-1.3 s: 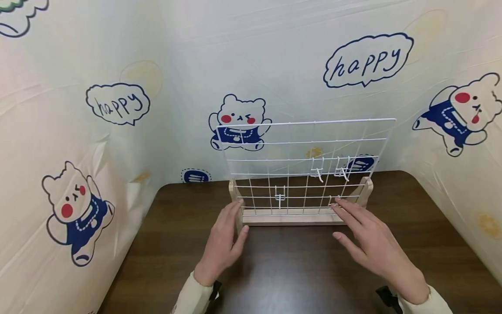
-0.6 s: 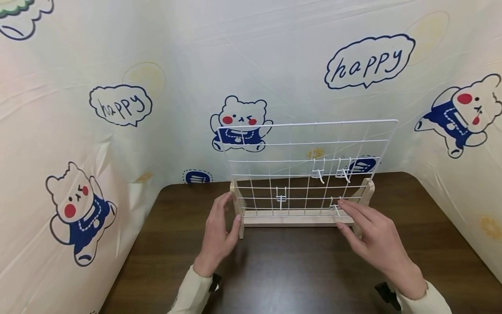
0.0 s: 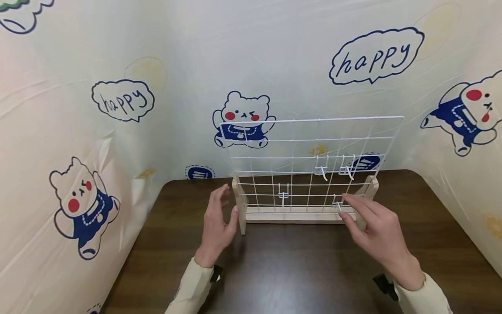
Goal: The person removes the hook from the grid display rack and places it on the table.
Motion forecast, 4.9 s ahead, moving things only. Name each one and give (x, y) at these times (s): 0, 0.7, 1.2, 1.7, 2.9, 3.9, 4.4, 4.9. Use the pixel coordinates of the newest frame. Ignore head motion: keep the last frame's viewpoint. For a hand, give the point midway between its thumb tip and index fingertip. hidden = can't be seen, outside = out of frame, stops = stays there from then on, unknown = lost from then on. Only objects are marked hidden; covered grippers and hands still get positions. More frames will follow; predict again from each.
left hand: (225, 196) (222, 191) (223, 188) (223, 186) (228, 180) stops
right hand: (335, 206) (341, 201) (346, 201) (344, 196) (346, 182) (340, 181) stops

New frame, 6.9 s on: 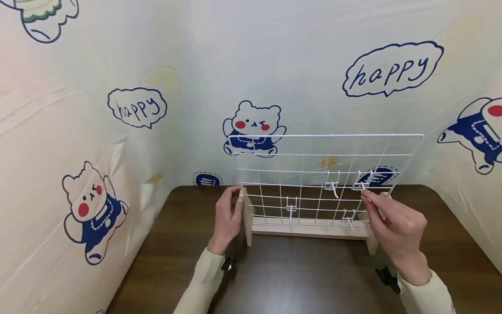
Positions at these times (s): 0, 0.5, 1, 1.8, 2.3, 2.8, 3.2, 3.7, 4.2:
white wire hook: (362, 182) (362, 184) (359, 186) (360, 192) (352, 200) (349, 205) (342, 210) (338, 215) (338, 221)
right hand: (359, 197) (360, 200) (356, 202) (356, 208) (350, 214) (346, 219) (339, 223) (335, 230) (335, 235)

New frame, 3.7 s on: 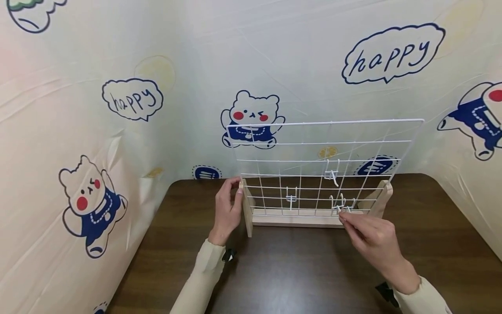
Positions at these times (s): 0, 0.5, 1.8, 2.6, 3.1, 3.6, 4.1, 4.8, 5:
white wire hook: (338, 205) (338, 211) (336, 222) (336, 228) (338, 230) (339, 232) (342, 233) (346, 236) (348, 237)
right hand: (335, 220) (335, 224) (333, 235) (333, 239) (335, 241) (336, 241) (338, 241) (341, 239) (345, 242)

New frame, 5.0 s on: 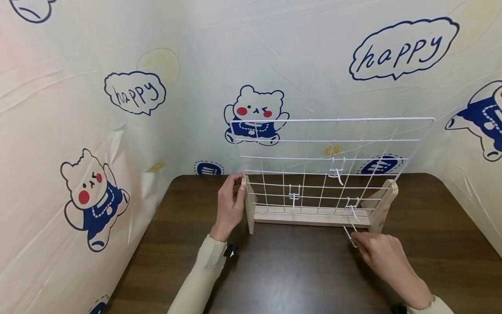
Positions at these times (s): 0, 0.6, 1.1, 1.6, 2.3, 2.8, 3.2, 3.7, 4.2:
right hand: (348, 242) (354, 245) (353, 247) (348, 253) (348, 255) (350, 256) (350, 256) (344, 255) (336, 243)

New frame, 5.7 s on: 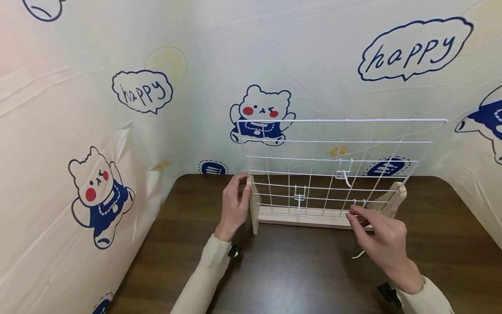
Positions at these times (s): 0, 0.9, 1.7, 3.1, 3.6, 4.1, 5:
right hand: (343, 215) (343, 200) (343, 186) (338, 181) (339, 180) (342, 176) (337, 195)

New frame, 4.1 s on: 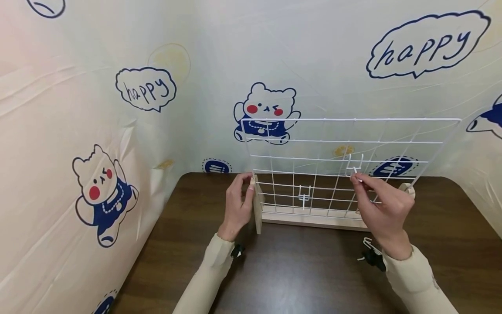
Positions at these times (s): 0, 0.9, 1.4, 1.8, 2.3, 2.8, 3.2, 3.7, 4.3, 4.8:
white wire hook: (355, 167) (347, 181) (346, 190) (344, 199) (340, 208) (342, 214) (341, 216) (341, 219) (341, 225) (338, 229)
right hand: (348, 177) (343, 196) (342, 205) (340, 214) (336, 222) (338, 227) (337, 228) (337, 231) (335, 233) (333, 236)

